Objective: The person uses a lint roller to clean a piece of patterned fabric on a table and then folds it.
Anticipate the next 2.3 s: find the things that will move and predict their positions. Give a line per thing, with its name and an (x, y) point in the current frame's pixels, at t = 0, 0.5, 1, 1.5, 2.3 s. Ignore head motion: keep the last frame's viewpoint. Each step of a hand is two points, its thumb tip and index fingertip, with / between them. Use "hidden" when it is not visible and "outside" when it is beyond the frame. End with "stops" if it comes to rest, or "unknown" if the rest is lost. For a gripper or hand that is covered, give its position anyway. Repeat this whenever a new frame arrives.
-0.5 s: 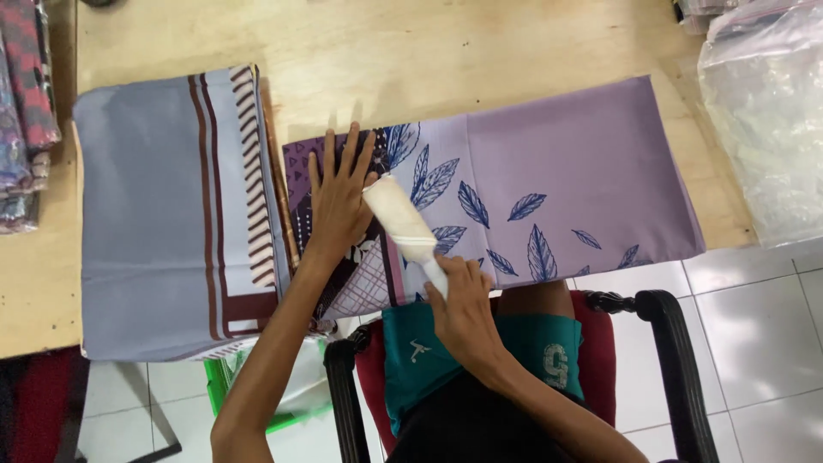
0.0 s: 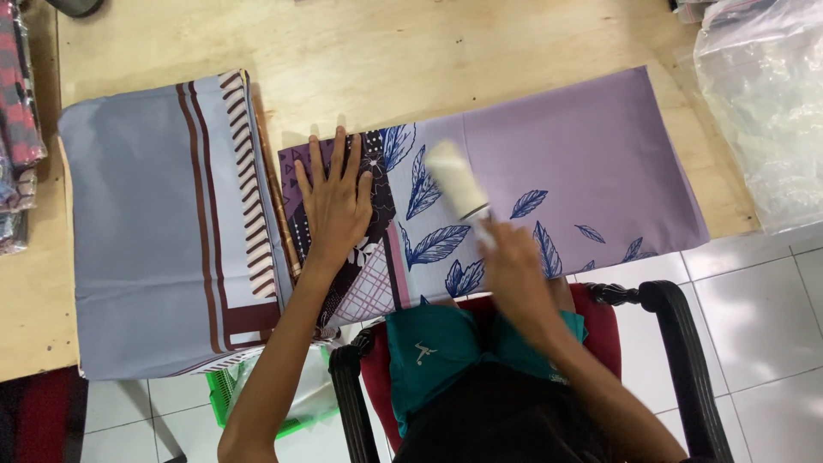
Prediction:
white lint roller: (459, 186) (637, 149) (419, 156) (625, 103) (428, 142)
right hand: (483, 248)/(478, 235) (616, 208)/(632, 193) (440, 210)/(436, 203) (614, 157)/(621, 148) (440, 192)/(434, 180)

